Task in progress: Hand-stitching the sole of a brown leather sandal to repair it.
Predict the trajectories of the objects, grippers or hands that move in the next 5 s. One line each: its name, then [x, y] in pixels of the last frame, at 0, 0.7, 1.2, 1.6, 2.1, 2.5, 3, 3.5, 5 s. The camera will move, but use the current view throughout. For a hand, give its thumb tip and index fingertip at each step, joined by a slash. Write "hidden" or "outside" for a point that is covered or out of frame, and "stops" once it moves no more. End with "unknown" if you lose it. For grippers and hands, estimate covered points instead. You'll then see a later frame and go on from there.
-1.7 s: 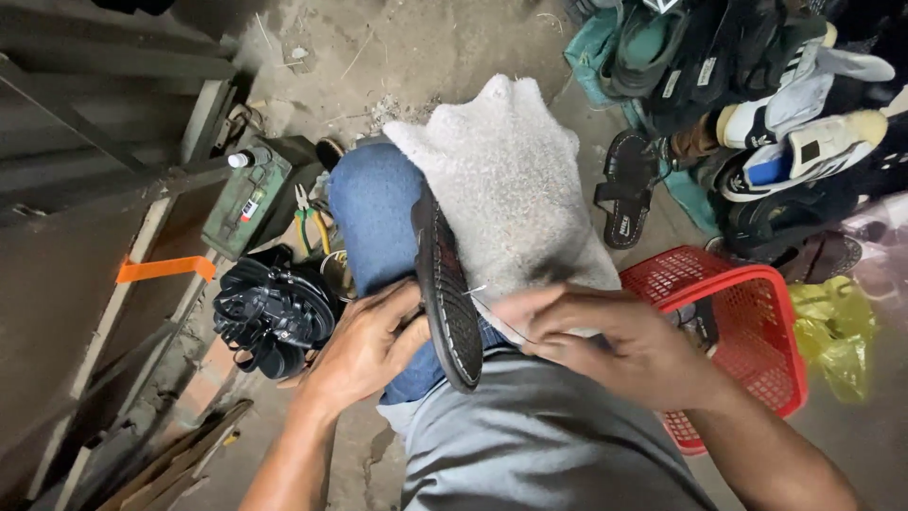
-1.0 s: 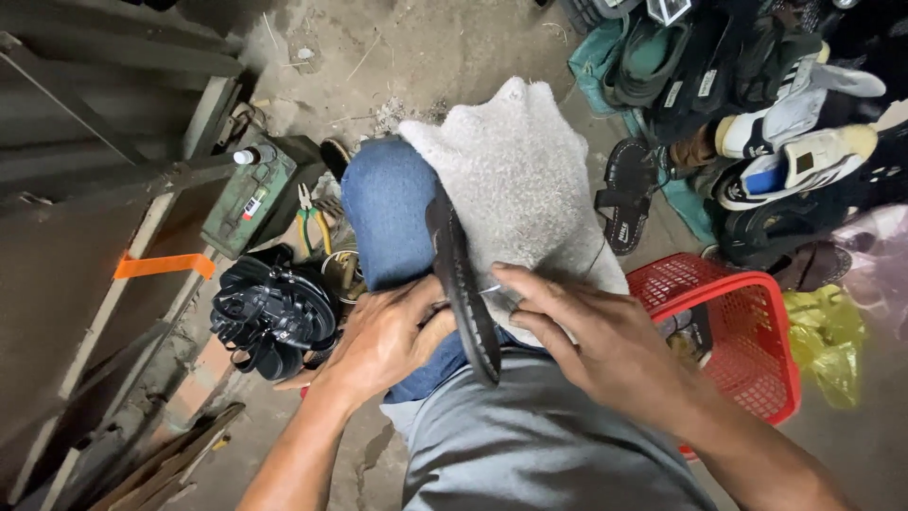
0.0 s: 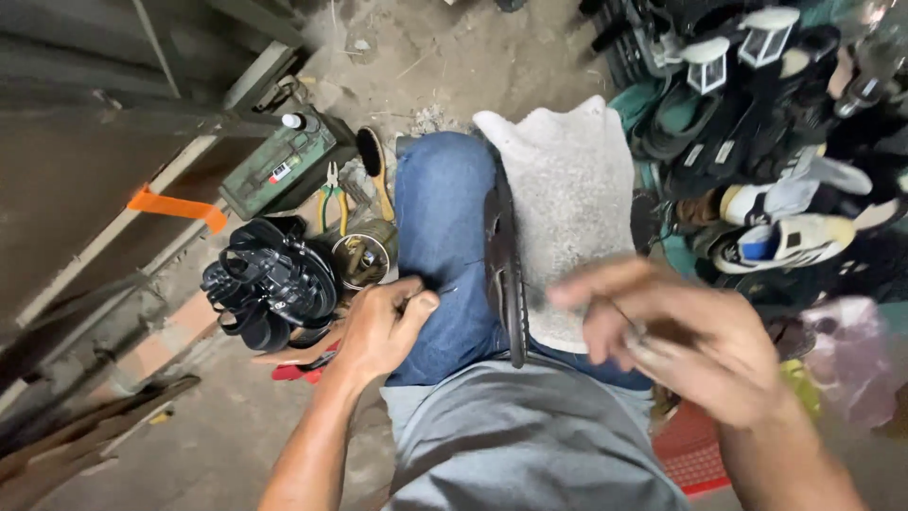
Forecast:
brown leather sandal: [505, 263] [534, 243] [535, 243] [530, 243] [538, 242] [507, 268] [507, 268] [507, 268] [529, 241]
stitching awl: [421, 298] [431, 303] [507, 316] [510, 312] [544, 297] [440, 305] [437, 304] [434, 312] [496, 284]
dark stitching thread: [461, 274] hidden hidden hidden hidden hidden [572, 278] hidden hidden
left hand: [432, 299]/[407, 323] [450, 301]/[457, 294] [512, 321]/[509, 325] [511, 299]/[485, 320] [527, 278]/[527, 282] [474, 303]/[477, 297] [456, 311]/[456, 303] [459, 314]/[456, 312] [472, 321]/[480, 282]
right hand: [638, 348]/[599, 344] [609, 267]/[603, 296] [605, 264]/[607, 297] [602, 266]/[608, 304] [609, 268]/[617, 304] [563, 320]/[596, 329] [614, 272]/[638, 242] [597, 367]/[569, 320] [600, 306]/[599, 329]

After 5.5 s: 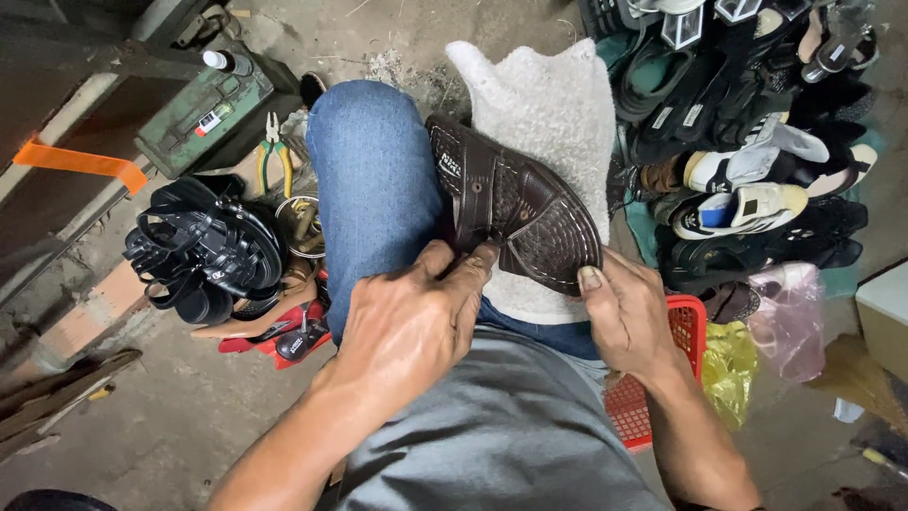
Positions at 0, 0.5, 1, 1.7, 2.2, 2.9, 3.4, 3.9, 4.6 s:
brown leather sandal: [512, 207] [511, 206] [504, 216] [507, 204] [481, 228] [482, 222] [482, 207] [501, 210] [490, 218]
stitching awl: [492, 246] [497, 243] [506, 238] [512, 235] [516, 232] [515, 233] [517, 212] [440, 248] [394, 275]
left hand: [466, 287]/[481, 248] [471, 283]/[492, 239] [462, 279]/[487, 232] [503, 253]/[528, 231] [465, 259]/[462, 256] [473, 246]/[468, 239] [486, 229]/[464, 251] [465, 249]/[421, 276] [418, 284]/[379, 305]
right hand: [590, 276]/[588, 296] [578, 273]/[558, 269] [544, 275]/[556, 259] [538, 265]/[552, 255] [623, 234]/[620, 240] [564, 257]/[555, 235] [577, 234]/[564, 187] [556, 241]/[544, 202] [579, 306]/[552, 294]

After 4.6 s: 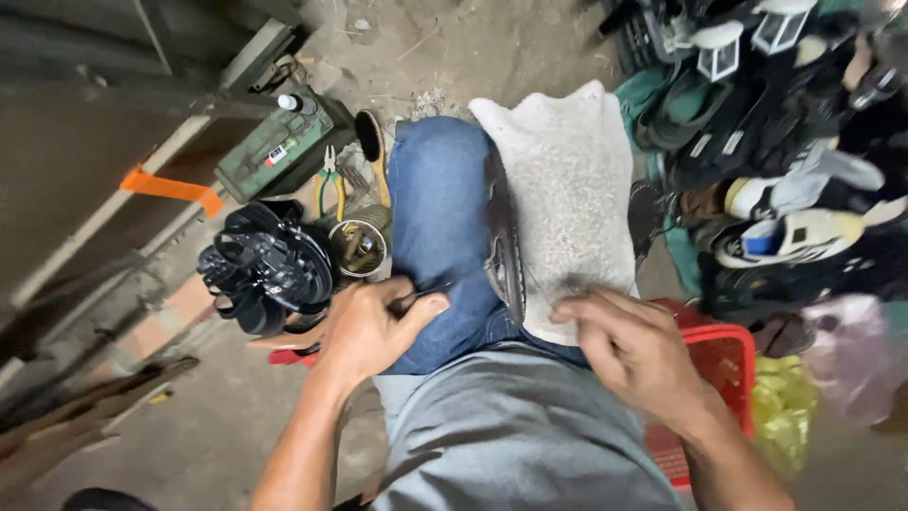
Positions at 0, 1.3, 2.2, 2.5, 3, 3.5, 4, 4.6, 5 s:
brown leather sandal: [505, 244] [485, 249] [531, 216] [527, 214] [525, 212] stops
stitching awl: [418, 295] hidden [526, 291] [528, 272] [507, 269] [521, 275] [522, 254] [486, 215] [534, 271]
left hand: [440, 304]/[405, 323] [471, 307]/[481, 302] [511, 300]/[528, 277] [506, 269]/[521, 249] [491, 280]/[506, 267] [502, 260]/[516, 241] [502, 251]/[510, 241] [479, 245]/[494, 231] [520, 258]/[532, 243]
right hand: [588, 327]/[561, 315] [487, 306]/[468, 277] [571, 289]/[568, 277] [570, 293]/[568, 289] [567, 317]/[578, 318] [560, 321]/[587, 329] [557, 312]/[576, 321] [565, 305]/[581, 314] [574, 305]/[587, 311]

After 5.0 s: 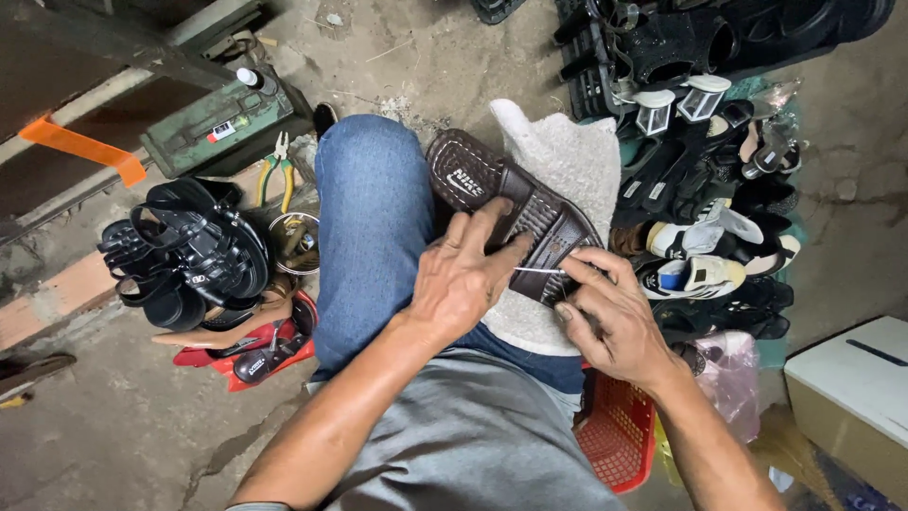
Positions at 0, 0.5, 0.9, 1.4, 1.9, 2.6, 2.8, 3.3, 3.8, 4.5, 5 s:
brown leather sandal: [514, 213] [513, 214] [514, 213] [511, 211] [510, 207] [506, 221] [497, 223] [498, 225] [496, 235] stops
stitching awl: [525, 270] [499, 305] [509, 284] [506, 286] [485, 283] [449, 271] [415, 277] [476, 282] [445, 282] [447, 284] [466, 297]
dark stitching thread: hidden hidden hidden hidden hidden hidden hidden hidden [536, 269] [561, 263] [572, 252]
left hand: [512, 257]/[525, 243] [484, 282]/[488, 279] [499, 257]/[501, 250] [491, 260]/[499, 261] [498, 274]/[499, 269] [470, 266]/[476, 257] [438, 278]/[447, 266] [500, 288]/[501, 258] [468, 275]/[472, 271] [477, 282]/[479, 281] [494, 297]/[502, 286]
right hand: [561, 304]/[569, 311] [563, 306]/[569, 309] [562, 307]/[567, 310] [556, 308]/[563, 315] [546, 302]/[537, 295] [514, 303]/[509, 285] [518, 323]/[509, 280] [528, 338]/[514, 279] [543, 286]/[536, 226] [604, 268]/[601, 243] [563, 321]/[551, 255]

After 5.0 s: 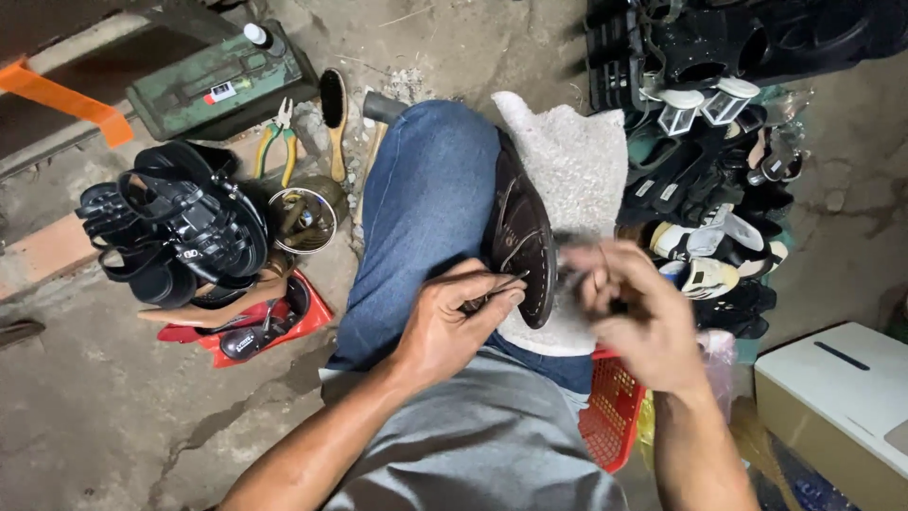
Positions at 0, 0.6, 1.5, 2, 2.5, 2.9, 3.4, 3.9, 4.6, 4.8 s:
brown leather sandal: [521, 231] [536, 228] [549, 226] [542, 218] [542, 215] [550, 215] [561, 216] [561, 209] [541, 222] [544, 222]
stitching awl: [485, 297] [517, 290] [540, 284] [541, 268] [548, 265] [560, 259] hidden hidden [531, 239] [537, 240]
dark stitching thread: [602, 258] hidden hidden hidden hidden hidden hidden hidden [584, 263] [595, 260]
left hand: [515, 298]/[525, 288] [538, 288]/[550, 282] [514, 314]/[540, 281] [519, 297]/[529, 273] [518, 295]/[539, 271] [516, 302]/[547, 266] [514, 285]/[563, 251] [522, 270]/[558, 241] [529, 250]/[526, 238] [531, 246]/[529, 236]
right hand: [588, 331]/[576, 258] [570, 320]/[599, 332] [600, 300]/[591, 314] [616, 287]/[601, 305] [615, 285]/[596, 292] [584, 284]/[584, 275] [585, 284]/[598, 257] [575, 275]/[596, 252] [602, 303]/[596, 287] [645, 266]/[624, 265]

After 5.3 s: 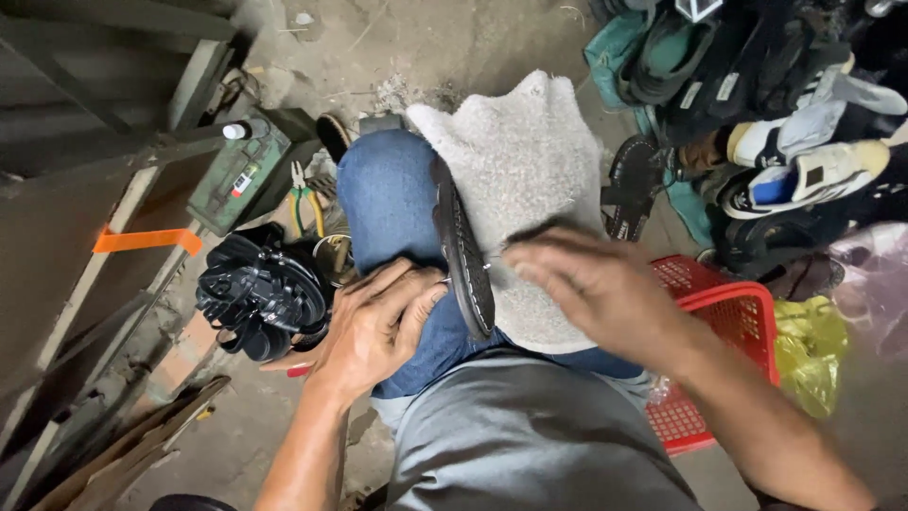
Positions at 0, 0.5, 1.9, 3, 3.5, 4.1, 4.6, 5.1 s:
stitching awl: [444, 281] [450, 272] [400, 308] [401, 325] [419, 297] [443, 337] [474, 319] [445, 313]
dark stitching thread: [547, 261] [580, 242] [482, 299] hidden hidden hidden hidden hidden
left hand: [440, 292]/[440, 283] [449, 278]/[448, 281] [375, 309]/[393, 346] [436, 325]/[444, 320] [447, 290]/[435, 305] [449, 340]/[471, 317] [463, 316]/[468, 278] [463, 308]/[466, 301]
right hand: [528, 275]/[504, 260] [524, 279]/[503, 242] [581, 378]/[556, 396] [456, 321]/[445, 291] [504, 328]/[539, 318] [491, 330]/[527, 327] [489, 326]/[527, 336] [520, 330]/[546, 313]

